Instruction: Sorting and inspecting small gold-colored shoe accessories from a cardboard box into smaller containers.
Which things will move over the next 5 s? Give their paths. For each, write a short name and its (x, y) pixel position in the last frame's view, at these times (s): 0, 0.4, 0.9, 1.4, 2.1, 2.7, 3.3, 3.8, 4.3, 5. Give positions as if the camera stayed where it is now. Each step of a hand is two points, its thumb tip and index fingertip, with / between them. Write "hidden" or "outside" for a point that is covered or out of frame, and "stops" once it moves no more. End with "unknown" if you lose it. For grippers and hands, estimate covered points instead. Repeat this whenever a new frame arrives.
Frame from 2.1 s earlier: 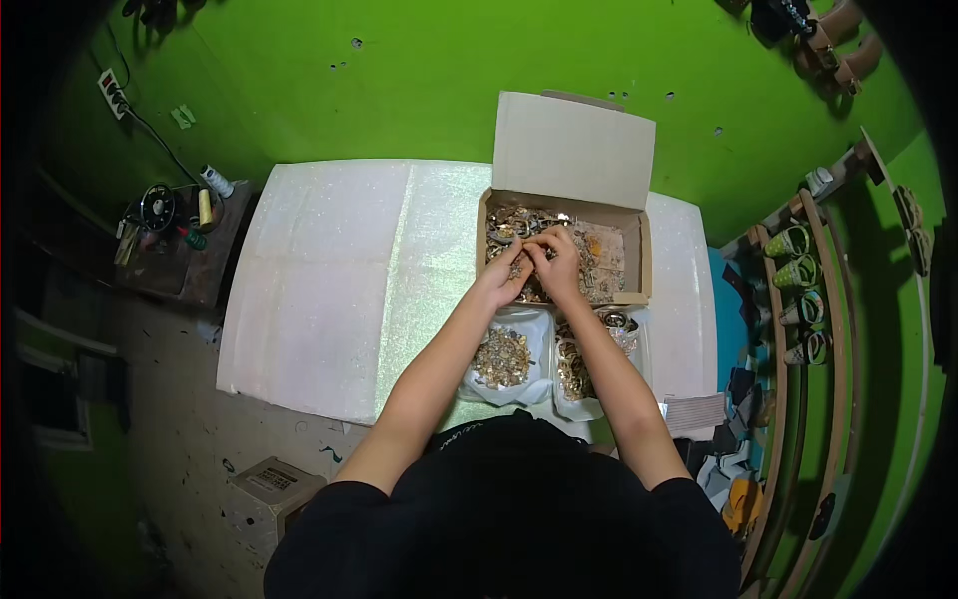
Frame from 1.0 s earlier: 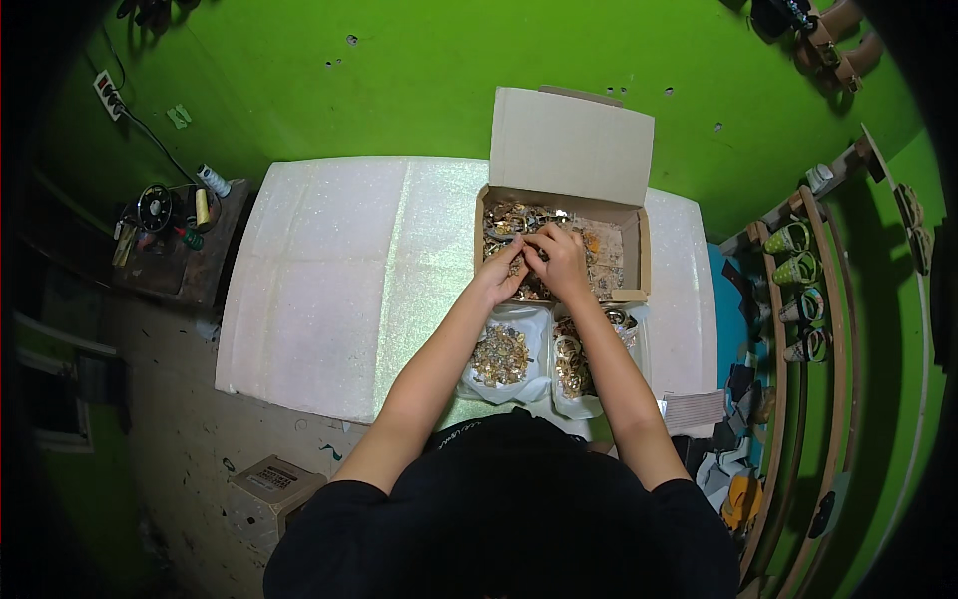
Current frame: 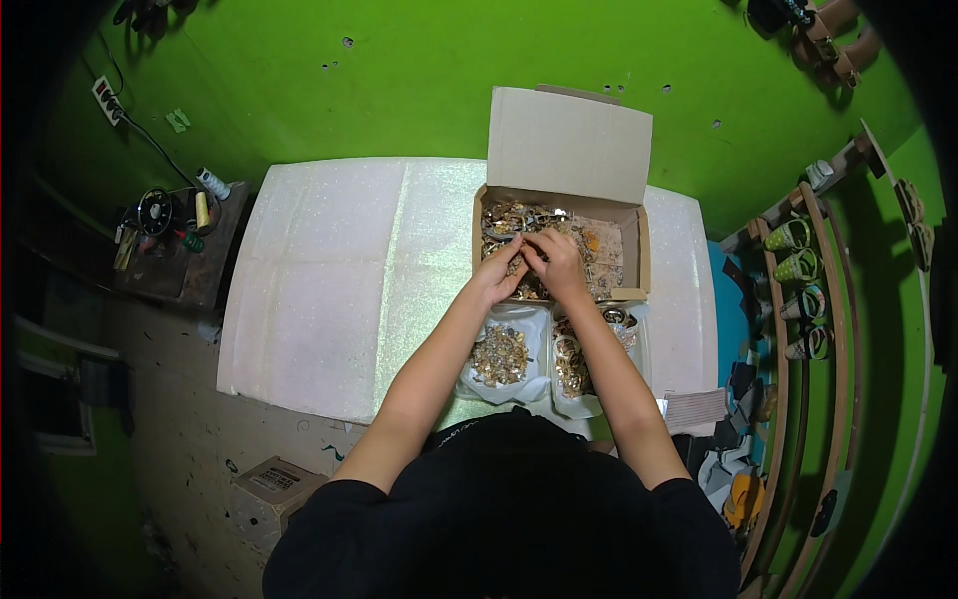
small gold shoe accessory: hidden hidden hidden hidden hidden hidden hidden (531, 246) (537, 291) (538, 312)
right hand: (528, 247)/(532, 240) (528, 249)/(529, 242) (530, 246)/(531, 240) (534, 243)/(535, 237) (532, 248)/(533, 238) (532, 248)/(539, 241) (535, 251)/(540, 246) (539, 248)/(543, 243) (540, 293)/(541, 297) (545, 300)/(538, 315)

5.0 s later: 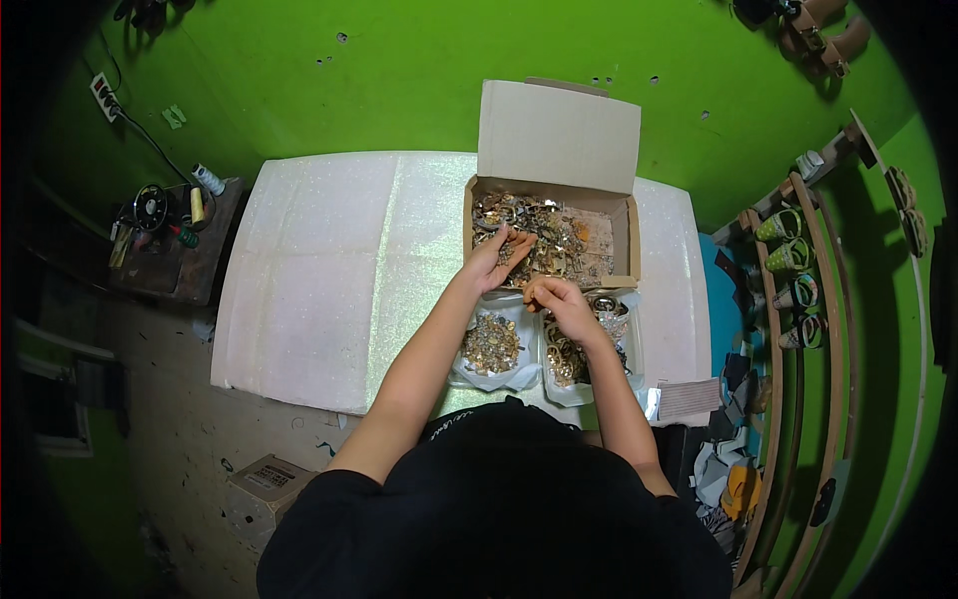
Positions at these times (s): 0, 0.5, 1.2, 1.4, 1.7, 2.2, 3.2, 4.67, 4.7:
right hand: (535, 286)/(529, 302) (524, 316)/(520, 311) (520, 235)/(523, 229) (523, 233)/(527, 230) (525, 236)/(531, 230) (523, 239)/(526, 232) (521, 244)/(526, 237) (525, 269)/(524, 261) (529, 252)/(528, 244)

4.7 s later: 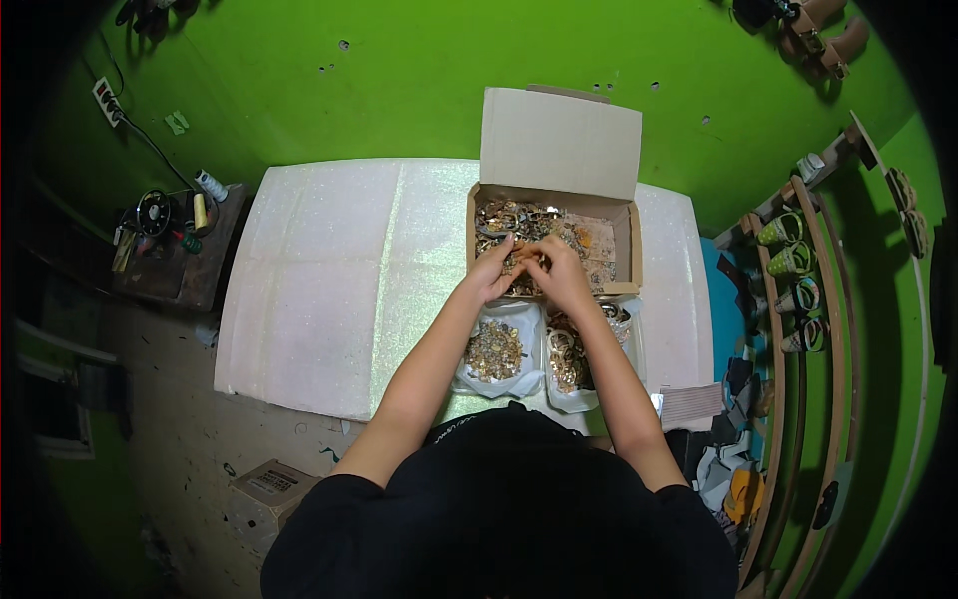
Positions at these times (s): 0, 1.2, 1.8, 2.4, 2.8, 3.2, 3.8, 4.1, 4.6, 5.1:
right hand: (530, 260)/(529, 252) (523, 247)/(529, 241) (525, 244)/(529, 239) (525, 247)/(526, 245) (526, 243)/(524, 244) (527, 241)/(529, 238) (530, 248)/(535, 241) stops

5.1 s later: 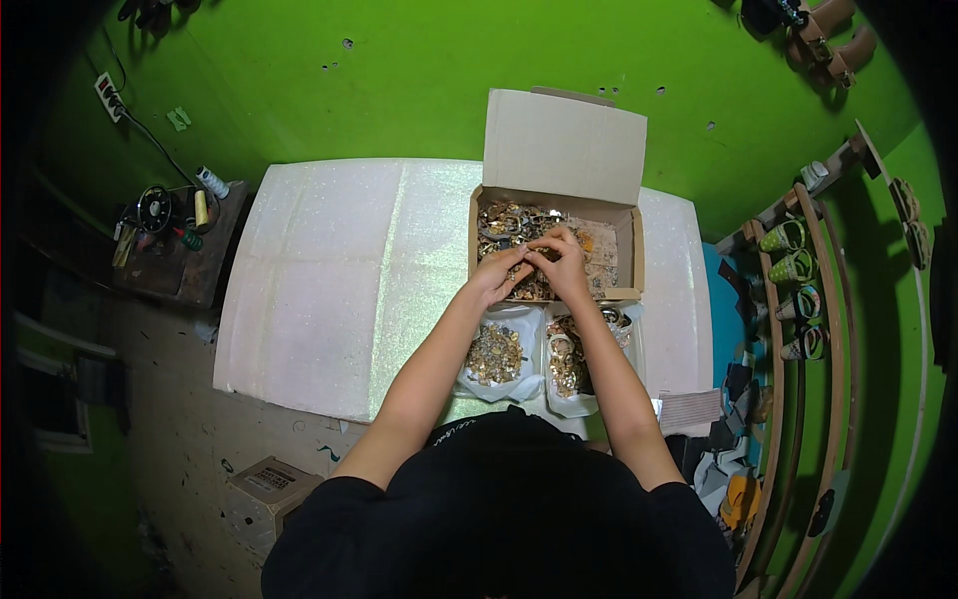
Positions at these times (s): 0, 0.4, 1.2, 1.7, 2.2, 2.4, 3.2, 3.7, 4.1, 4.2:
left hand: (521, 246)/(530, 249) (518, 243)/(527, 248) (519, 245)/(528, 247) (519, 245)/(529, 247) (504, 237)/(524, 246) (502, 238)/(529, 243) (505, 241)/(526, 246) (520, 245)/(529, 247) stops
right hand: (531, 255)/(534, 244) (532, 253)/(538, 246) (537, 258)/(540, 254) (538, 255)/(539, 245) (531, 261)/(535, 258) (528, 291)/(527, 285) (528, 255)/(529, 247) (536, 247)/(534, 233) stops

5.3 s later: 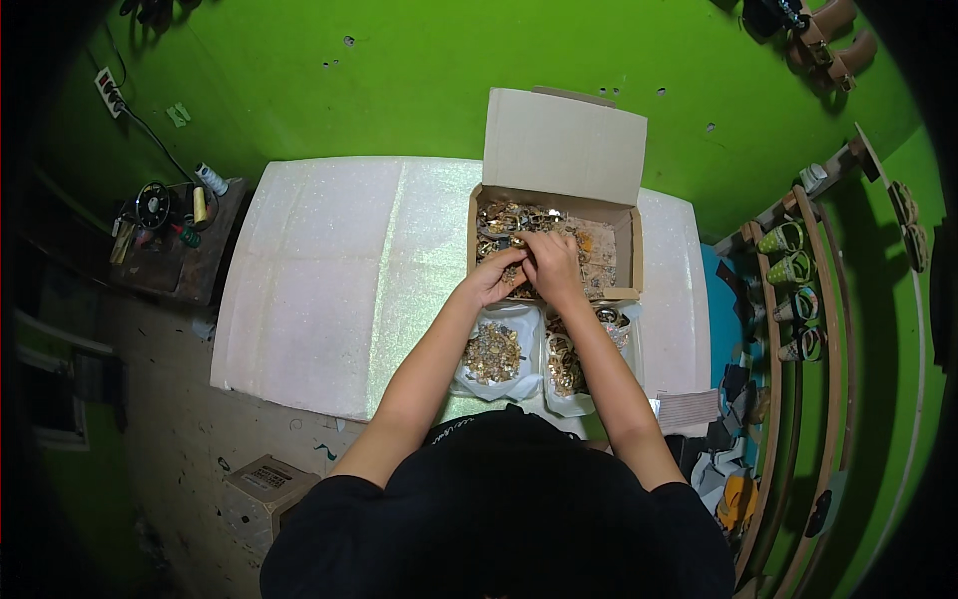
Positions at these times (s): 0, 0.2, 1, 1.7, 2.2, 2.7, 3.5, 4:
small gold shoe accessory: hidden hidden (532, 250) (530, 252) (530, 254) (531, 255) (542, 274) (518, 328)
right hand: (529, 258)/(522, 235) (530, 257)/(524, 233) (538, 253)/(542, 235) (537, 254)/(541, 250) (537, 257)/(539, 252) (537, 256)/(542, 253) (548, 266)/(538, 274) (527, 326)/(524, 319)

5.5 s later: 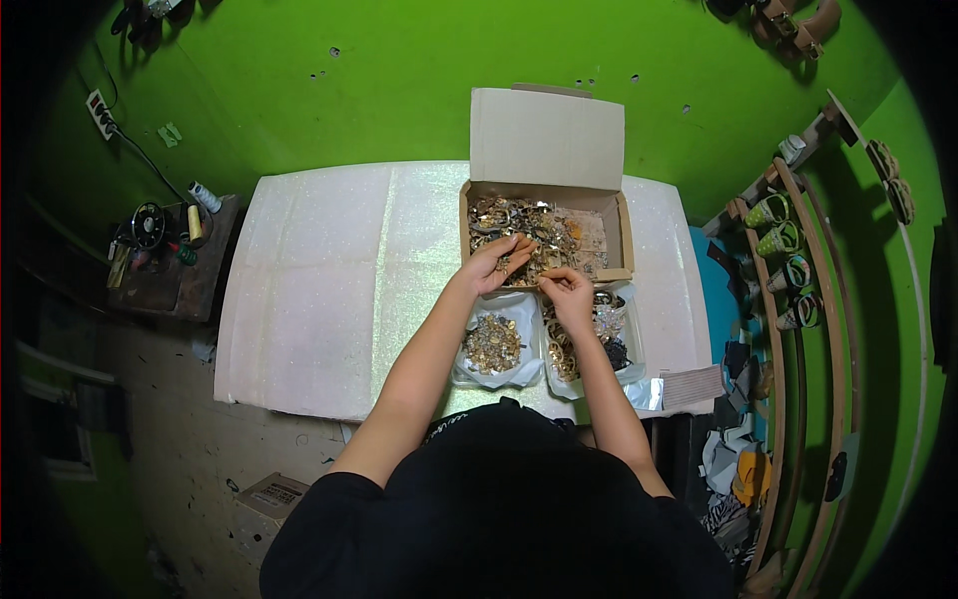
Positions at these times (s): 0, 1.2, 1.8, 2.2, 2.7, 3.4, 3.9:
right hand: (542, 279)/(544, 276) (523, 240)/(524, 233) (522, 265)/(519, 248) (514, 245)/(517, 239) (520, 288)/(518, 288) (505, 258)/(501, 247) (507, 244)/(513, 236)

